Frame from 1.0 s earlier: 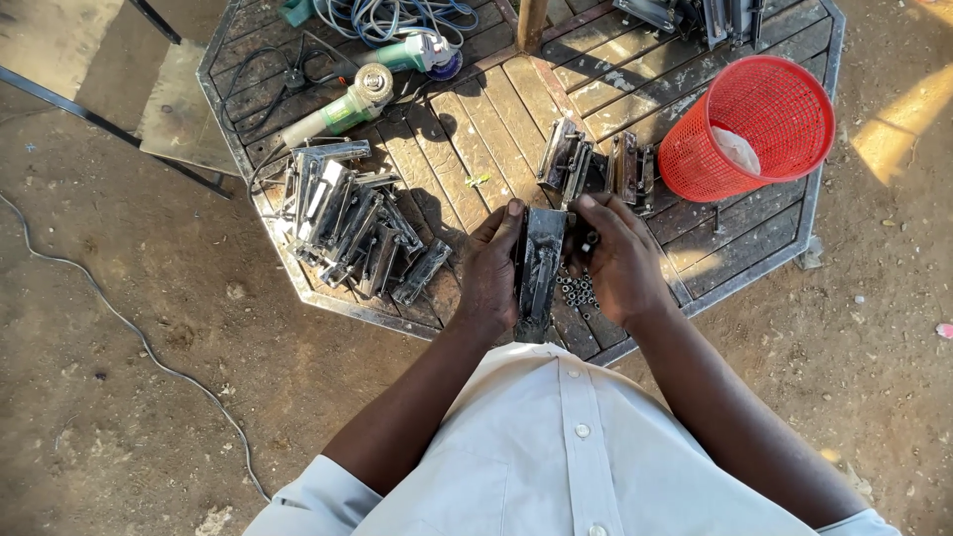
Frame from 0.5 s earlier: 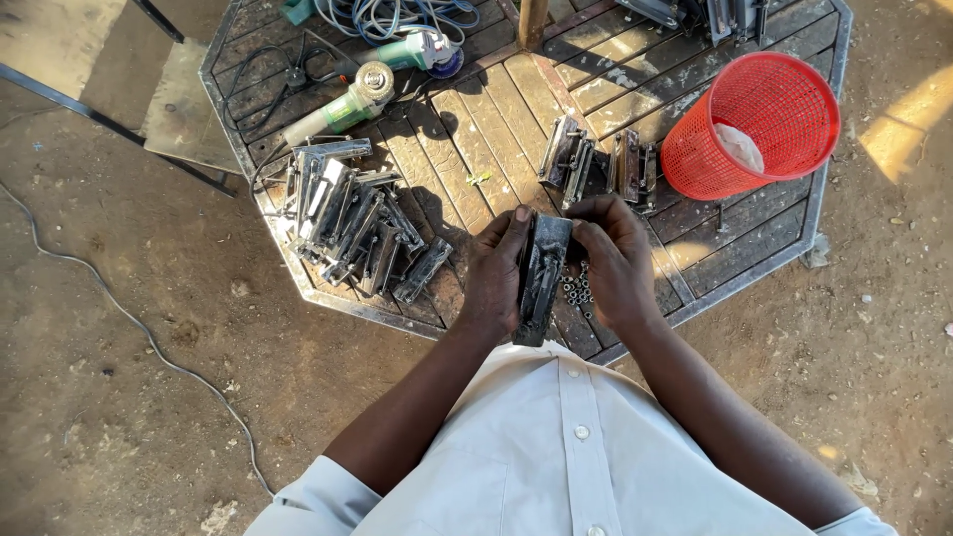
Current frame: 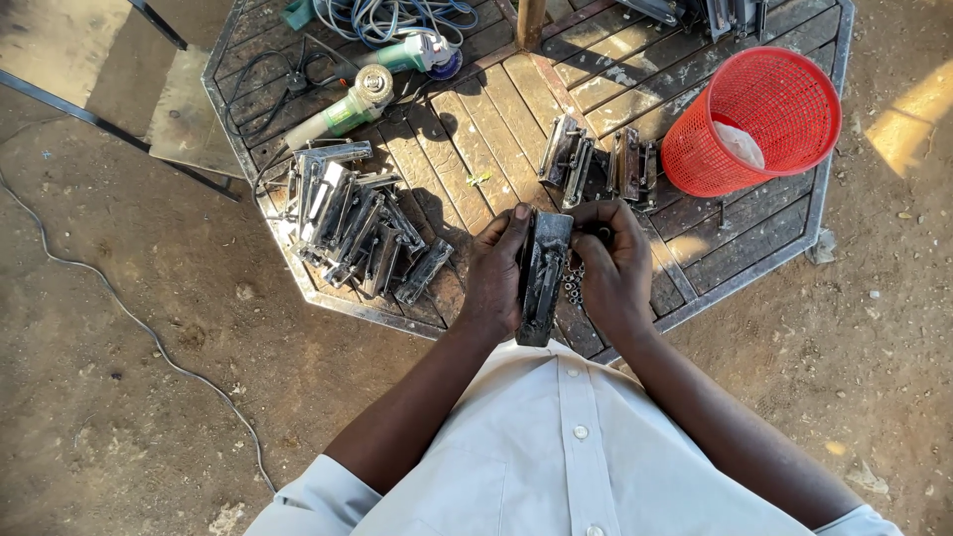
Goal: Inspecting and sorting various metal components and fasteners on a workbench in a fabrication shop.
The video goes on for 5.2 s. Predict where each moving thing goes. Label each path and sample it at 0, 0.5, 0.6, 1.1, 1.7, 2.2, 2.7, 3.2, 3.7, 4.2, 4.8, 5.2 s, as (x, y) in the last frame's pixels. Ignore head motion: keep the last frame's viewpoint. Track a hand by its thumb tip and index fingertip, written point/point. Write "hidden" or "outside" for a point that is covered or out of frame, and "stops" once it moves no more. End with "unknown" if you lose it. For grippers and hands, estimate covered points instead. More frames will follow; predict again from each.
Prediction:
dark steel latch plate with bolts: (543, 277) (529, 268) (513, 259) (513, 258) (524, 264) (531, 260) (535, 269) (509, 242) (511, 244) (505, 244) (507, 269) (514, 291)
left hand: (534, 205)/(546, 208) (495, 206)/(520, 207) (467, 208)/(497, 203) (483, 198)/(497, 203) (507, 192)/(521, 218) (535, 197)/(551, 224) (534, 209)/(543, 230) (504, 174)/(463, 191) (504, 195)/(475, 191) (497, 186)/(459, 187) (517, 221)/(461, 225) (522, 248)/(479, 247)
right hand: (580, 230)/(578, 214) (589, 216)/(569, 240) (575, 246)/(558, 257) (578, 282)/(561, 267) (554, 314)/(554, 263) (568, 309)/(557, 263) (575, 321)/(557, 261) (553, 267)/(544, 279) (551, 288)/(549, 276) (562, 266)/(550, 265) (593, 284)/(585, 277) (620, 284)/(615, 269)

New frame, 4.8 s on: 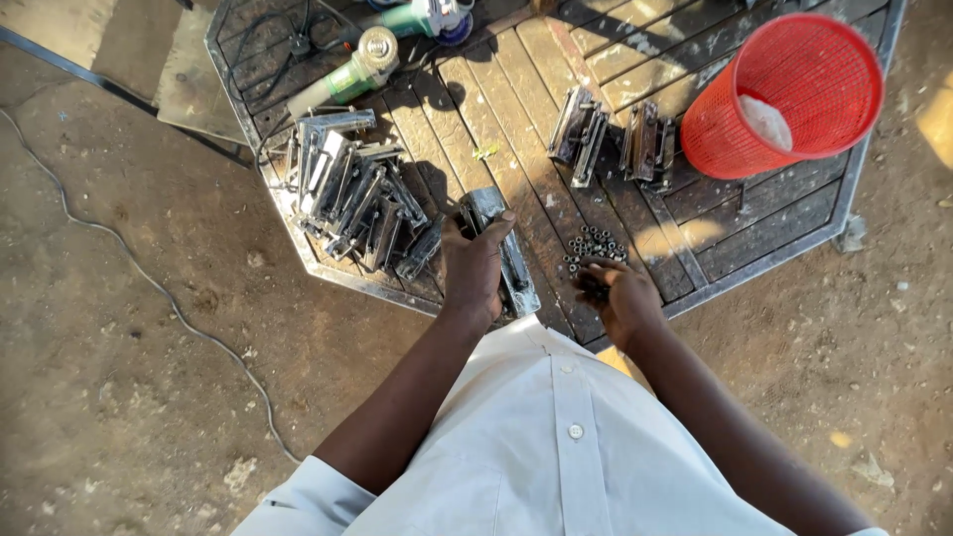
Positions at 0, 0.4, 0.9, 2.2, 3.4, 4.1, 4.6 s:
dark steel latch plate with bolts: (502, 253) (510, 275) (552, 248) (409, 225) stops
steel latch plate with bolts: (590, 147) (590, 147) (590, 147) (586, 141) (467, 247) (459, 286) (476, 291)
left hand: (512, 202)/(458, 204) (520, 231)/(477, 227) (558, 226)/(529, 221) (488, 244)/(475, 226) (491, 233)/(485, 238) (500, 258)/(486, 255) (515, 263)/(506, 268)
right hand: (595, 269)/(587, 262) (626, 269)/(622, 253) (599, 254)/(603, 232) (570, 175)/(596, 163) (497, 279)/(499, 253) (513, 253)/(502, 258) (540, 289)/(532, 261)

